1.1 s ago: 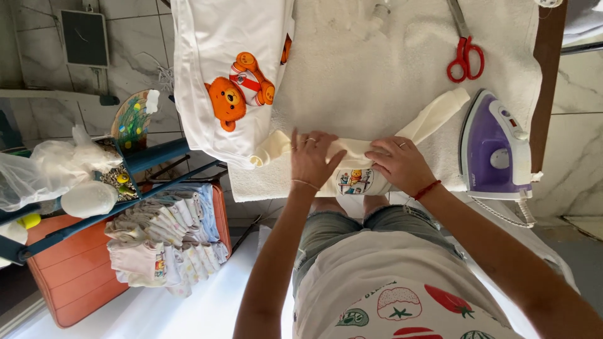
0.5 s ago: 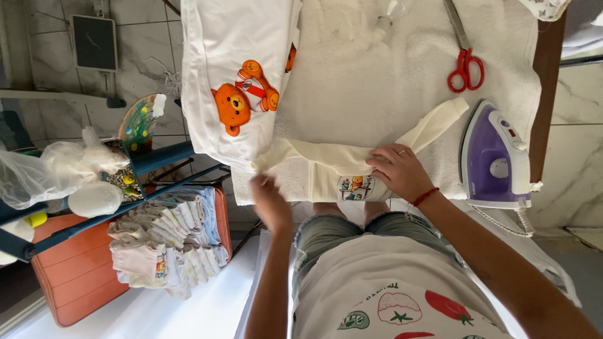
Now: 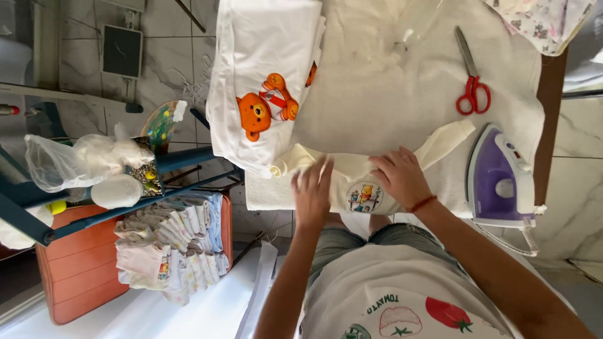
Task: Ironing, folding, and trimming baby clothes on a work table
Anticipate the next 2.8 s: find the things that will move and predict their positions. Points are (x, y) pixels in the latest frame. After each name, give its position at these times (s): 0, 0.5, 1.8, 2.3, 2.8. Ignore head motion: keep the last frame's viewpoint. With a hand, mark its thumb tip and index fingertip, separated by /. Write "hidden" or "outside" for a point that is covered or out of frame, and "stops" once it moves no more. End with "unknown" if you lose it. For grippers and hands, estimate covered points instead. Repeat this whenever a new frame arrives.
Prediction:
cream baby onesie with cartoon print: (360, 185) (371, 237) (357, 154) (361, 131) (365, 102)
left hand: (338, 196)/(326, 166) (340, 244)/(321, 247) (344, 202)/(342, 187) unknown
right hand: (371, 169)/(371, 157) (425, 252)/(421, 243) (380, 226)/(379, 210) unknown

